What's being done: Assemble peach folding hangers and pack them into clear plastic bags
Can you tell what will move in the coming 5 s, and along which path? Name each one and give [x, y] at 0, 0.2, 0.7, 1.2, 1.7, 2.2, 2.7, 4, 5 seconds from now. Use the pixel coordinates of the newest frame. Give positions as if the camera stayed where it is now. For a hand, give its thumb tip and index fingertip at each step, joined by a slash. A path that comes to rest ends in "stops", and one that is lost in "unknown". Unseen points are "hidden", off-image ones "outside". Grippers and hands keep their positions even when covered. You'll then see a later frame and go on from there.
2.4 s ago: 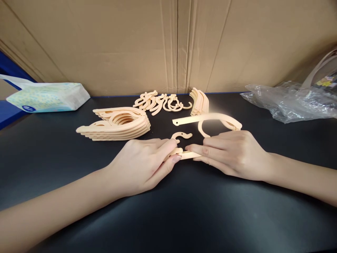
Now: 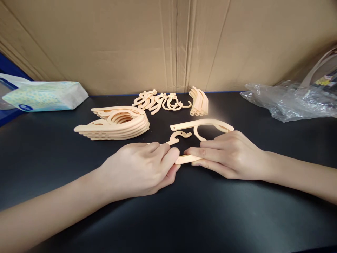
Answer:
peach folding hanger: [221, 130] [221, 130] [216, 132] [210, 144] [207, 147] [208, 146] [205, 143] [200, 147] [183, 184]
peach hanger clip: [164, 145] [162, 145] [161, 145] [165, 143] [145, 145] [185, 137] [184, 138] hidden [171, 159]
left hand: [173, 159]/[162, 166] [173, 161]/[161, 168] [178, 165]/[167, 171] [177, 168]/[165, 174] [165, 176]/[171, 178] [163, 159]/[185, 158] [177, 161]/[177, 162] [177, 163]/[188, 160] [176, 161]/[161, 166]
right hand: [197, 160]/[185, 153] [197, 161]/[185, 152] [197, 172]/[191, 154] [202, 132]/[194, 135] [209, 130]/[195, 136] [212, 126]/[198, 129] [209, 126]/[197, 129] [208, 134]/[196, 139] [207, 232]/[192, 178]

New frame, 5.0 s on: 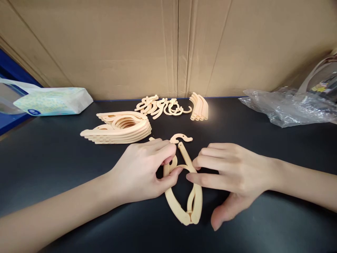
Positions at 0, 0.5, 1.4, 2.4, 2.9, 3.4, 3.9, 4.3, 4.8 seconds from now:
peach folding hanger: [184, 188] [173, 184] [168, 176] [161, 165] [161, 163] [169, 156] [172, 156] stops
peach hanger clip: [173, 163] [183, 161] [181, 168] [176, 147] [175, 141] hidden hidden hidden [177, 146]
peach hanger clip: [179, 137] [181, 138] [197, 151] [203, 142] [203, 143] [198, 140] [198, 148] [199, 154] [199, 155]
left hand: [178, 165]/[163, 170] [170, 165]/[180, 165] [161, 163]/[177, 169] [165, 146]/[170, 148] [169, 148]/[172, 145] [180, 162]/[175, 164] [181, 160]/[175, 162] [182, 164]/[176, 168] [183, 166]/[176, 171]
right hand: [208, 236]/[193, 182] [203, 140]/[188, 143] [193, 155]/[202, 154] [199, 142]/[210, 148] [197, 145]/[208, 151] [202, 139]/[205, 151] [200, 149]/[197, 154] [196, 161]/[205, 163] [197, 163]/[208, 162]

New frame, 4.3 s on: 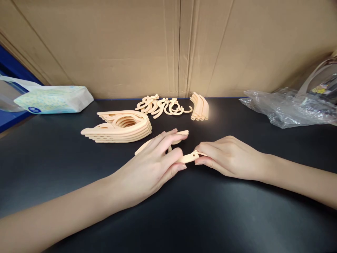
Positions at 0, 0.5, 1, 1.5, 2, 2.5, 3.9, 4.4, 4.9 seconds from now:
peach folding hanger: [174, 156] [173, 156] [174, 157] [175, 158] [175, 159] [175, 159] [165, 162] [165, 161] [165, 164]
peach hanger clip: [200, 153] [200, 155] [200, 156] [201, 161] [203, 162] [203, 162] [201, 152] [193, 156] [188, 167]
left hand: [182, 164]/[177, 168] [183, 165]/[176, 170] [182, 167]/[178, 169] [182, 167]/[180, 170] [182, 168]/[178, 172] [182, 168]/[177, 173] [174, 151]/[176, 143] [175, 148]/[176, 142] [176, 149]/[177, 145]
right hand: [197, 161]/[205, 162] [197, 162]/[209, 162] [198, 162]/[208, 163] [197, 163]/[208, 160] [197, 165]/[208, 162] [197, 164]/[209, 163] [212, 171]/[202, 175] [212, 164]/[197, 164] [201, 206]/[198, 175]

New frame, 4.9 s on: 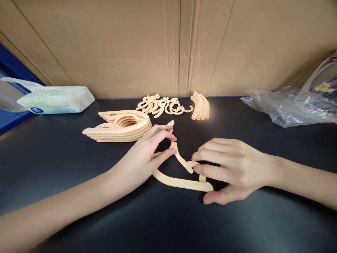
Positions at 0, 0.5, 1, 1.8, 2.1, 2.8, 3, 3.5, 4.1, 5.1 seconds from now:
peach folding hanger: [166, 163] [168, 163] [177, 157] [184, 162] [191, 163] [192, 167] [189, 164] [187, 163] [185, 149] [186, 152]
peach hanger clip: hidden hidden hidden [179, 144] [178, 147] [174, 159] [173, 161] [173, 163] [171, 156] [173, 159]
peach hanger clip: [189, 167] [194, 173] [192, 156] [192, 145] [191, 144] [181, 149] [180, 150] [178, 151] [175, 140] [178, 142]
left hand: [176, 148]/[178, 144] [177, 149]/[179, 143] [180, 154]/[181, 139] [166, 150]/[183, 137] [172, 158]/[186, 135] [178, 162]/[185, 143] [176, 161]/[185, 145] [183, 172]/[188, 145] [188, 168]/[180, 131] [191, 174]/[185, 134]
right hand: [202, 205]/[199, 175] [208, 183]/[198, 186] [209, 156]/[192, 159] [202, 151]/[199, 153] [197, 151]/[198, 149] [201, 200]/[192, 157] [206, 183]/[191, 158] [208, 177]/[203, 165] [200, 139]/[204, 148] [201, 146]/[212, 152]

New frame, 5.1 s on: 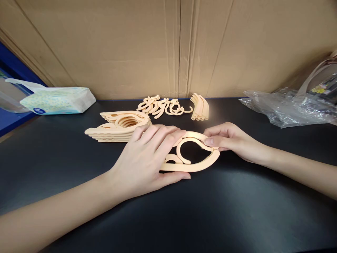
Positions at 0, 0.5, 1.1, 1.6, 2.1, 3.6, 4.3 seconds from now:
peach folding hanger: [185, 152] [166, 125] [120, 118] [121, 119] [121, 119] [121, 119] [117, 119]
left hand: [190, 173]/[184, 134] [163, 149]/[160, 107] [120, 126]/[123, 106] [119, 128]/[121, 108] [121, 130]/[122, 108] [122, 130]/[121, 102] [186, 162]/[182, 137]
right hand: [200, 146]/[211, 151] [201, 131]/[201, 146] [196, 140]/[199, 152] [196, 142]/[198, 155] [196, 143]/[198, 155] [195, 144]/[198, 155] [193, 149]/[195, 156]

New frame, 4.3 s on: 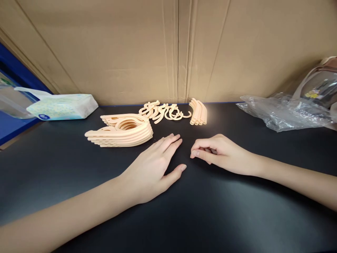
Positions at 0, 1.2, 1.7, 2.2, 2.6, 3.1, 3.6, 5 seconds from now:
peach folding hanger: [204, 111] [203, 110] [207, 108] [211, 111] [209, 110] [205, 111] [207, 111] [221, 104]
right hand: [192, 153]/[194, 161] [193, 106]/[202, 104] [204, 103]/[203, 107] [204, 106]/[207, 107] [203, 104]/[205, 107] [201, 104]/[201, 109] [202, 106]/[204, 108] [212, 104]/[221, 105]

